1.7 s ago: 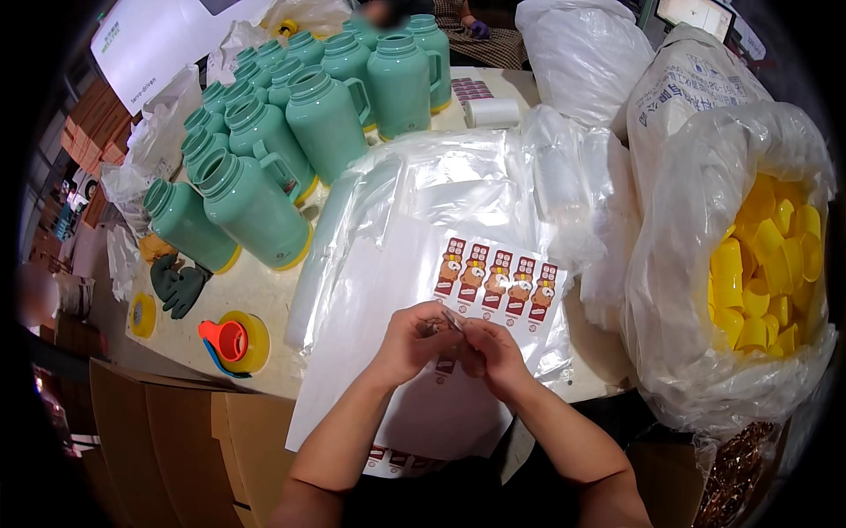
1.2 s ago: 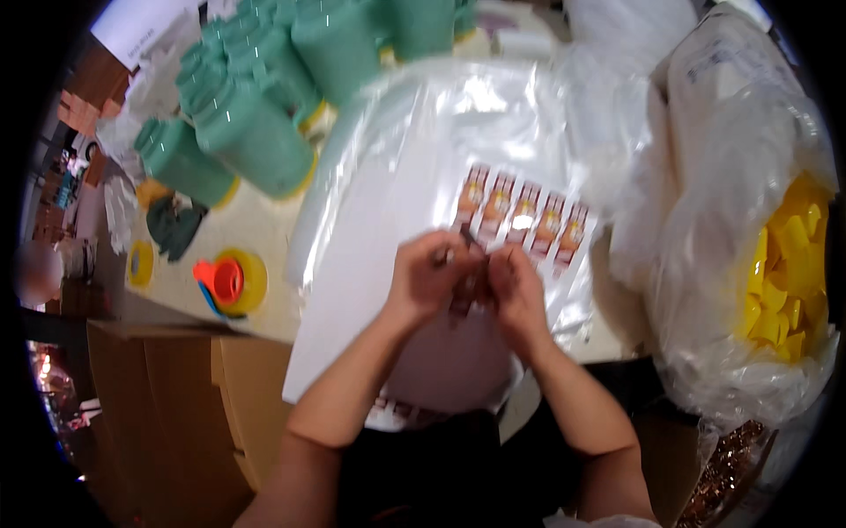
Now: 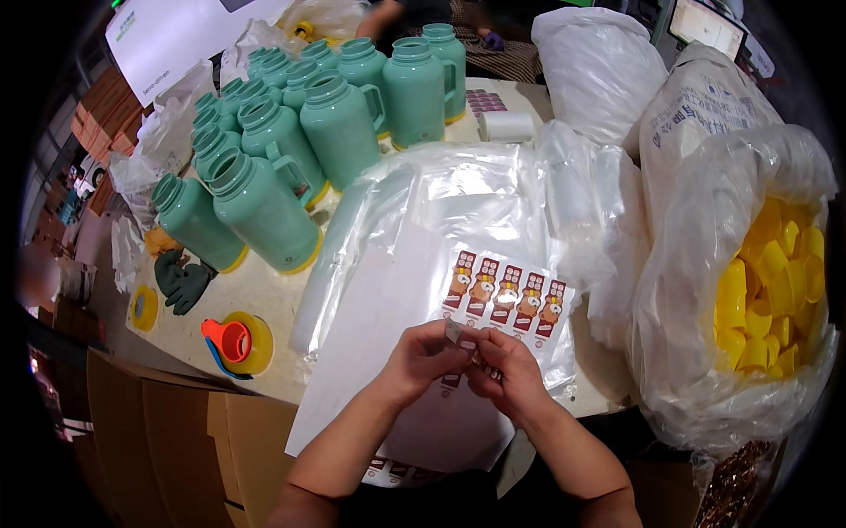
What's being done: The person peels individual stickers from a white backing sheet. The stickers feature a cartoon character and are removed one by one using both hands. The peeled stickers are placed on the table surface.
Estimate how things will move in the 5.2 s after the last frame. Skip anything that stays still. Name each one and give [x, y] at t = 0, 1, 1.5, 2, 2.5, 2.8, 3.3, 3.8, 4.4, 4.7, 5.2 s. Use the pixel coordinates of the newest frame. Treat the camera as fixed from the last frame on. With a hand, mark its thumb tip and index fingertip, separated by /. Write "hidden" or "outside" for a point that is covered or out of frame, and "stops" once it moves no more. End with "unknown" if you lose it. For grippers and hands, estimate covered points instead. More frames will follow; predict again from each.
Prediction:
sticker-wrapped metal blade: [463, 342] [461, 329] [446, 325] [456, 323] [464, 330] [469, 339] [460, 325] [445, 324] [442, 322] [454, 307] [449, 233]
left hand: [461, 354]/[475, 340] [461, 340]/[469, 336] [459, 328]/[462, 333] [455, 332]/[459, 336] [457, 340]/[454, 344] [457, 347]/[465, 342] [456, 325]/[457, 332] [456, 330]/[455, 328] [448, 316]/[454, 325] [438, 310]/[453, 317] [420, 298]/[435, 295]
right hand: [483, 341]/[472, 352] [477, 349]/[481, 345] [482, 341]/[474, 347] [478, 340]/[471, 347] [482, 340]/[474, 350] [484, 340]/[463, 356] [476, 351]/[473, 349] [485, 335]/[464, 350] [479, 341]/[465, 358] [482, 328]/[473, 343] [541, 328]/[570, 313]

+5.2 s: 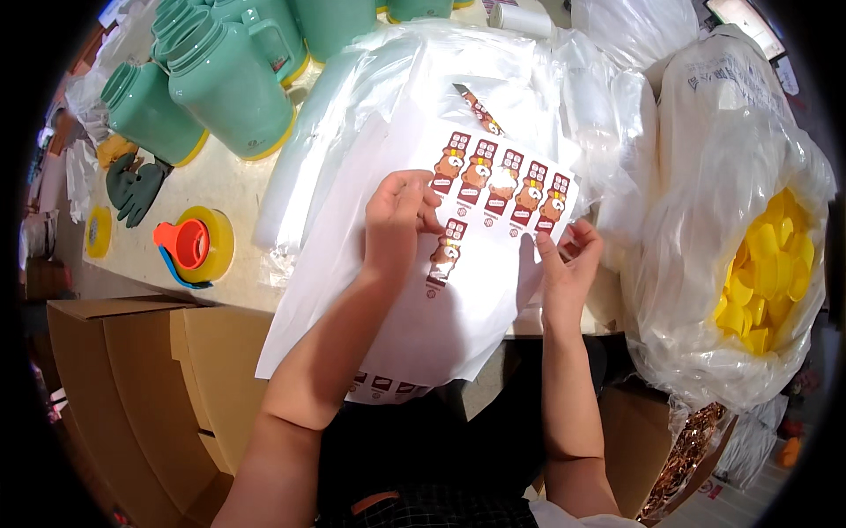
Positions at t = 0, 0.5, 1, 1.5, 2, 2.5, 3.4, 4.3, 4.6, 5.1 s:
white sticker backing sheet: [447, 251] [451, 252] [437, 251] [433, 251] [435, 248] [436, 230] [433, 236] stops
sticker-wrapped metal blade: [481, 111] [481, 111] [481, 111] [481, 111] [481, 111] [481, 111] [481, 111] [474, 166] [462, 189] [455, 202]
cartoon bear sticker: [446, 253] [446, 253] [446, 253] [446, 253] [434, 250] [387, 124] [447, 184] [443, 198] [457, 211] [455, 214]
left hand: [418, 182]/[433, 180] [444, 206]/[444, 187] [435, 226]/[461, 201] [445, 225]/[463, 206] [425, 227]/[438, 220] [346, 157]/[349, 155] [432, 201]/[432, 199] [439, 191]/[430, 197] [452, 205]/[438, 210] [453, 206]/[435, 213]
right hand: [547, 234]/[577, 224] [527, 225]/[562, 200] [518, 223]/[500, 199] [520, 229]/[498, 203] [515, 226]/[500, 206] [511, 229]/[517, 211] [466, 194]/[463, 183] [495, 180]/[489, 171] [477, 211]/[466, 201] [473, 221]/[462, 213]

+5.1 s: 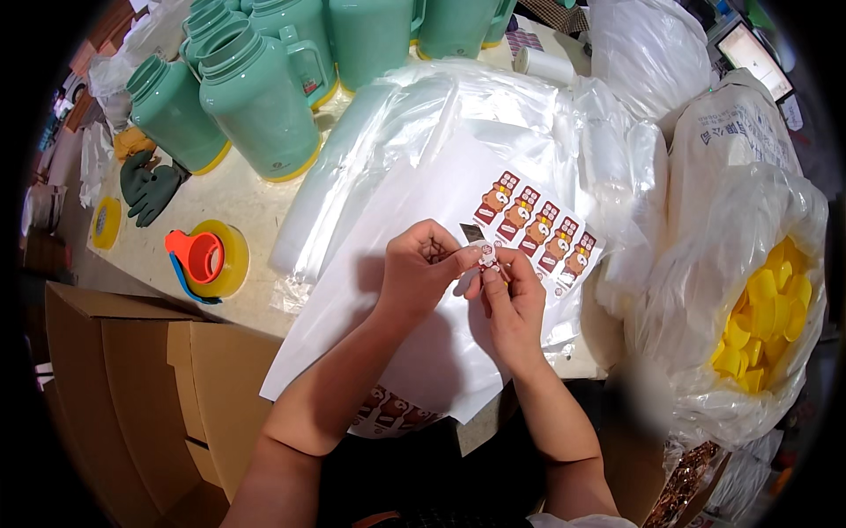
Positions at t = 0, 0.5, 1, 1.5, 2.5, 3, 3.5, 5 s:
sticker-wrapped metal blade: [485, 255] [490, 261] [507, 268] [499, 264] [515, 273] [501, 277] [510, 286] [518, 270]
cartoon bear sticker: [476, 260] [452, 261] [461, 269] [466, 267] [478, 281] [475, 287] [473, 298] [487, 269]
left hand: [473, 252]/[455, 257] [479, 261]/[473, 251] [480, 268]/[477, 262] [482, 271]/[478, 271] [461, 253]/[481, 261] [475, 274]/[474, 276] [484, 281]/[485, 266] [481, 278]/[482, 275]
right hand: [491, 268]/[481, 259] [499, 266]/[490, 282] [513, 264]/[501, 286] [502, 275]/[502, 258] [515, 282]/[502, 284] [499, 284]/[492, 289] [506, 283]/[491, 297] [502, 277]/[498, 289]

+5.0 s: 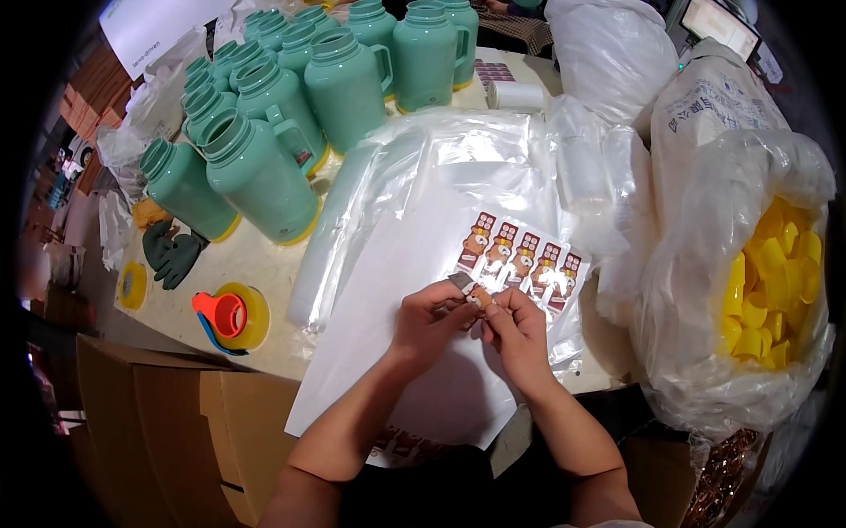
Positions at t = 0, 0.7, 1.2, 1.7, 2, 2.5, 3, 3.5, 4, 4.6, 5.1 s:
sticker-wrapped metal blade: [480, 298] [468, 297] [465, 291] [469, 293] [479, 292] [480, 296] [478, 313] [473, 294] [598, 329] [602, 336] [602, 336]
left hand: [473, 310]/[474, 307] [470, 313]/[472, 299] [464, 300]/[460, 299] [468, 308]/[467, 302] [472, 315]/[472, 307] [475, 321]/[476, 311] [474, 324]/[476, 312] [460, 298]/[472, 301] [442, 278]/[455, 284] [464, 295]/[465, 295] [507, 327]/[509, 312]
right hand: [490, 306]/[488, 318] [491, 308]/[488, 317] [485, 313]/[478, 323] [483, 310]/[477, 322] [484, 318]/[476, 315] [490, 319]/[482, 326] [493, 321]/[473, 329] [499, 318]/[494, 329] [594, 330]/[606, 315] [544, 326]/[548, 326] [516, 334]/[517, 334]

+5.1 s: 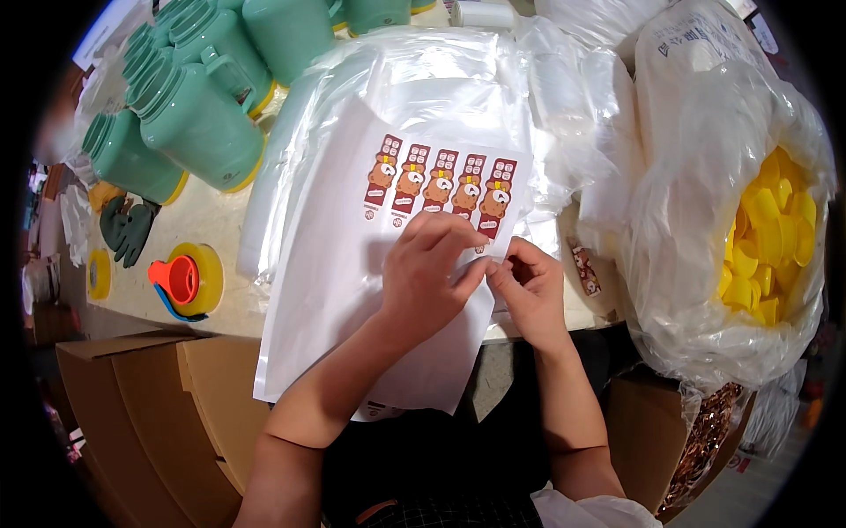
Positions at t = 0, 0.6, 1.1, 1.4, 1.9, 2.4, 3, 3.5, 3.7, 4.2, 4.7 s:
white sticker backing sheet: [410, 261] [410, 269] [402, 267] [398, 248] [393, 253] stops
sticker-wrapped metal blade: [583, 267] [583, 267] [583, 267] [583, 267] [583, 267] [588, 268] [471, 206] [458, 224] [458, 224] [454, 228] [440, 229]
cartoon bear sticker: [496, 199] [496, 212] [466, 199] [363, 172] [503, 238] [455, 259] [461, 238] [453, 239] [451, 236] [443, 236] [463, 255]
left hand: [478, 259]/[479, 242] [463, 263]/[469, 250] [419, 225]/[423, 226] [348, 185]/[352, 182] [462, 271]/[472, 255] [458, 255]/[459, 257] [464, 244]/[457, 253] [460, 244]/[453, 250] [462, 245]/[453, 254] [455, 237]/[447, 234] [444, 233]/[441, 240]
right hand: [489, 266]/[490, 267] [484, 272]/[497, 277] [489, 261]/[489, 253] [502, 244]/[509, 228] [517, 229]/[518, 229] [584, 272]/[590, 261] [488, 226]/[476, 217] [477, 244]/[470, 233] [480, 244]/[473, 243] [478, 245]/[482, 243] [459, 258]/[468, 238]

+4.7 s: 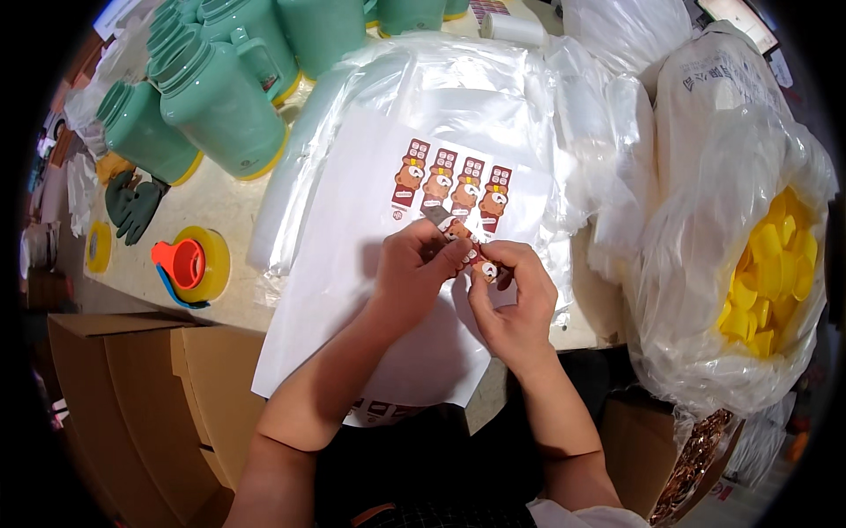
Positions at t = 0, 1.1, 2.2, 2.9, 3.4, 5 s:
cartoon bear sticker: [482, 268] [475, 268] [472, 247] [458, 271] [464, 259] [460, 256]
right hand: [478, 271]/[491, 252] [496, 267]/[494, 263] [489, 274]/[498, 240] [496, 269]/[498, 255] [496, 261]/[497, 250] [480, 271]/[479, 258]

